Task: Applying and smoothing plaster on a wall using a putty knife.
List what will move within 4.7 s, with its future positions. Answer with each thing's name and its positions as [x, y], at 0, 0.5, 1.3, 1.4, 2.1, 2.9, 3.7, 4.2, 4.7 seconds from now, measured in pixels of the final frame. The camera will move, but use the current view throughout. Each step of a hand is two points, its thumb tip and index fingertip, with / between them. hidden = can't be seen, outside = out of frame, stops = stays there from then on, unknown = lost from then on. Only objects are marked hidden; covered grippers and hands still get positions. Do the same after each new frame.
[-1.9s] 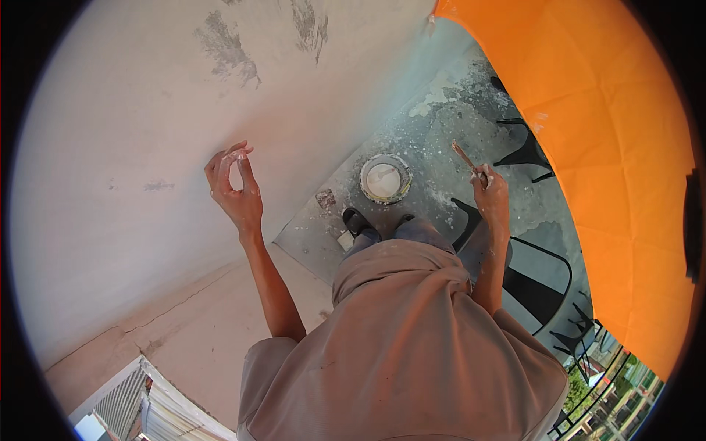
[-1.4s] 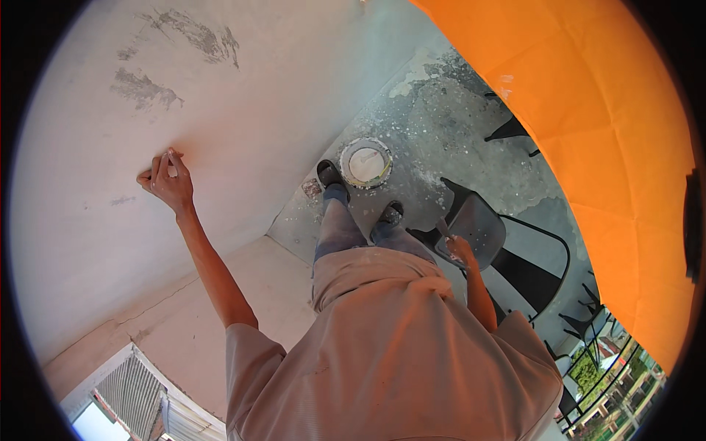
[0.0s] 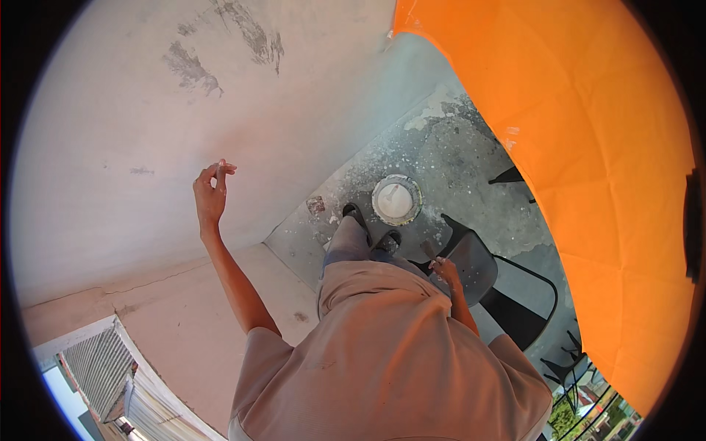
metal putty knife with wooden handle: [431, 256] [278, 108] [242, 101] [243, 100] [244, 98] [238, 84] [235, 112] [236, 107] [242, 101]
left hand: [225, 162]/[231, 167] [253, 128]/[258, 118] [225, 85]/[228, 92] [227, 85]/[230, 92] [228, 90]/[235, 98] [222, 77]/[230, 87] [218, 96]/[222, 100] [221, 94]/[225, 98] [227, 96]/[239, 104]
right hand: [431, 260]/[432, 266] [280, 111]/[281, 124] [238, 96]/[236, 109] [238, 94]/[238, 105] [238, 95]/[243, 103] [234, 82]/[237, 95] [230, 101]/[225, 114] [235, 95]/[229, 106] [238, 95]/[241, 99]

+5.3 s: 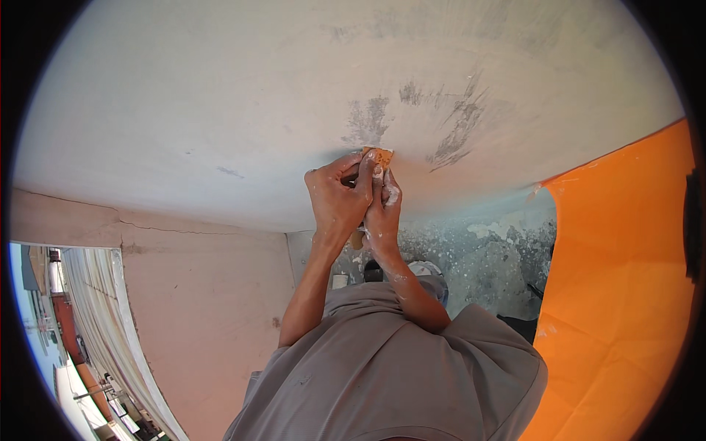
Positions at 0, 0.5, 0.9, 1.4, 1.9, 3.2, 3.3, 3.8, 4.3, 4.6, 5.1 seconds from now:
metal putty knife with wooden handle: [372, 182] [384, 179] [378, 183] [387, 176] [379, 183] [377, 179] [383, 180] [393, 175] [402, 142] [408, 143] [430, 251]
left hand: [369, 158]/[369, 157] [375, 161]/[380, 168] [372, 156]/[372, 157] [377, 157]/[384, 170] [374, 149]/[372, 150] [374, 145]/[372, 148] [377, 144]/[376, 148] [378, 146]/[385, 156] [392, 101]/[395, 108] [398, 111]/[399, 120] [417, 228]/[416, 224]
right hand: [376, 169]/[360, 166] [385, 170]/[378, 167] [379, 167]/[365, 163] [388, 167]/[383, 162] [380, 164]/[364, 159] [382, 157]/[365, 157] [385, 156]/[368, 156] [390, 157]/[381, 155] [407, 116]/[391, 120] [411, 129]/[398, 140] [440, 261]/[443, 263]

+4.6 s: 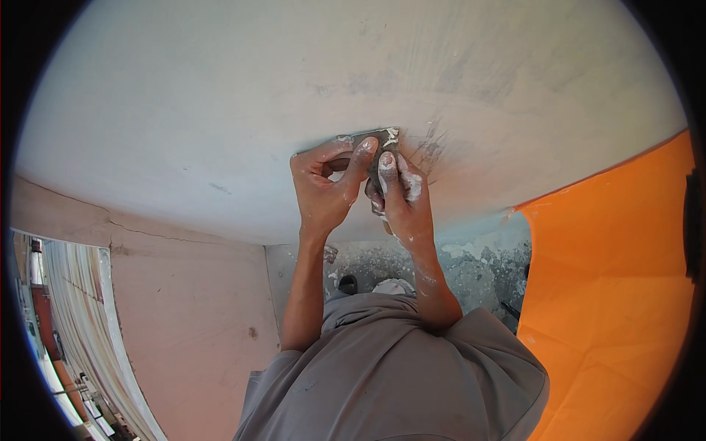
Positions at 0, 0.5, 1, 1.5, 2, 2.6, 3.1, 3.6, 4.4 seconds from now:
metal putty knife with wooden handle: [378, 173] [400, 268] [466, 273] [463, 194] [405, 143] [396, 174] [388, 160] [394, 157] [381, 159]
left hand: [370, 145]/[372, 152] [388, 247]/[387, 243] [321, 274]/[309, 260] [327, 261]/[333, 253] [363, 155]/[362, 145] [390, 142]/[380, 148] [386, 119]/[377, 132] [386, 121]/[381, 148] [369, 112]/[361, 152]
right hand: [381, 161]/[370, 170] [408, 278]/[411, 280] [470, 282]/[466, 280] [468, 202]/[458, 211] [402, 152]/[385, 167] [406, 158]/[381, 173] [393, 134]/[369, 166] [396, 131]/[381, 157] [384, 132]/[374, 165]

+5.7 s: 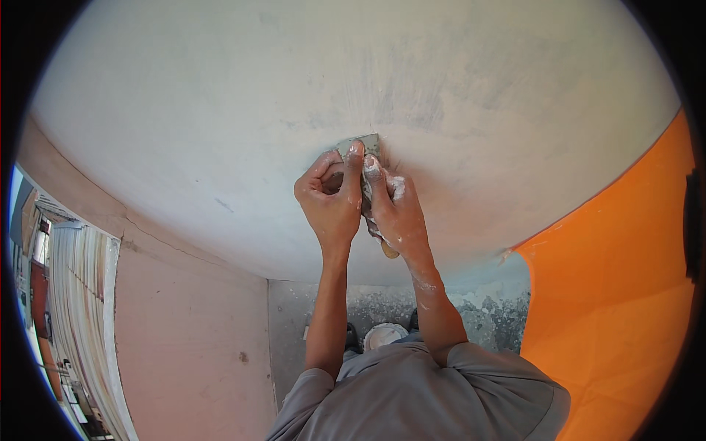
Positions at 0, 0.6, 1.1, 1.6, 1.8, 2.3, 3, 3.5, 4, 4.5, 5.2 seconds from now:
metal putty knife with wooden handle: [368, 187] [369, 185] [370, 184] [380, 176] [407, 187] [385, 155] [381, 147] [371, 161] [373, 146] [365, 154] [361, 142]
left hand: [354, 146]/[350, 180] [360, 145]/[355, 178] [363, 140]/[359, 169] [370, 133]/[365, 165] [336, 142]/[343, 141] [346, 121]/[360, 126] [365, 104]/[367, 129] [354, 113]/[356, 138] [344, 91]/[352, 121] [341, 93]/[346, 122] [340, 89]/[340, 120]
right hand: [368, 162]/[362, 203] [374, 160]/[365, 200] [375, 158]/[369, 190] [383, 150]/[376, 189] [407, 161]/[385, 193] [387, 116]/[371, 158] [380, 112]/[376, 165] [368, 119]/[367, 169] [362, 107]/[364, 155] [361, 103]/[363, 150] [360, 99]/[355, 149]

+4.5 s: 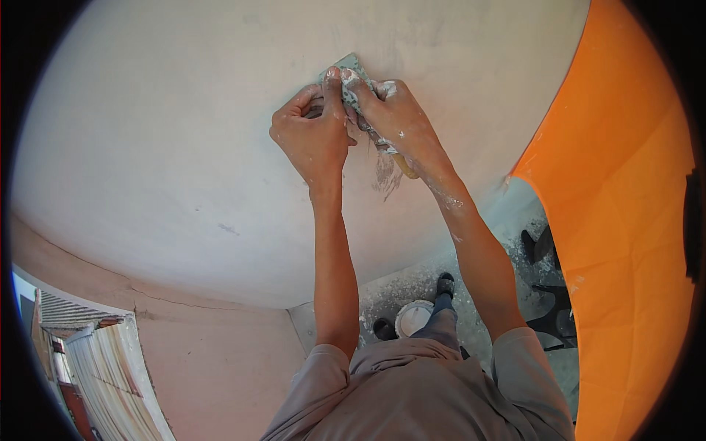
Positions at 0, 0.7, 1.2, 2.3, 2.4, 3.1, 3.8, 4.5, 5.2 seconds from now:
metal putty knife with wooden handle: [367, 114] [360, 105] [380, 129] [454, 244] [456, 244] [348, 223] [355, 229] [349, 229] [356, 227]
left hand: [332, 65]/[341, 92] [330, 64]/[334, 92] [346, 80]/[348, 104] [403, 195]/[396, 171] [403, 228]/[404, 207] [342, 213]/[342, 211] [347, 215]/[351, 223] [344, 213]/[345, 225] [347, 216]/[352, 228]
right hand: [350, 71]/[362, 114] [347, 69]/[355, 115] [356, 81]/[363, 125] [463, 251]/[460, 259] [458, 247]/[451, 250] [344, 220]/[339, 234] [357, 224]/[356, 213] [348, 224]/[341, 225] [357, 223]/[352, 217]

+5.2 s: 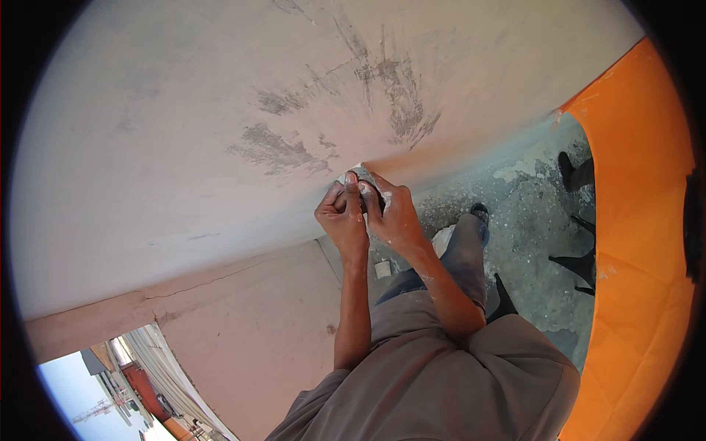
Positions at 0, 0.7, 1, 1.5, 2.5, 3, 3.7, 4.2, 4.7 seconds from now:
metal putty knife with wooden handle: [365, 192] [364, 194] [359, 192] [362, 191] [359, 187] [350, 192] [358, 185] [353, 186] [362, 179]
left hand: [350, 178]/[360, 193] [349, 177]/[361, 192] [345, 178]/[351, 196] [350, 177]/[360, 186] [345, 174]/[356, 187] [337, 171]/[342, 189] [339, 171]/[350, 182] [336, 169]/[344, 179] [344, 166]/[359, 183]
right hand: [365, 187]/[359, 177] [366, 188]/[359, 171] [359, 187]/[352, 176] [365, 185]/[360, 170] [361, 182]/[356, 166] [346, 184]/[337, 185] [355, 182]/[349, 171] [347, 180]/[340, 175] [363, 175]/[357, 160]

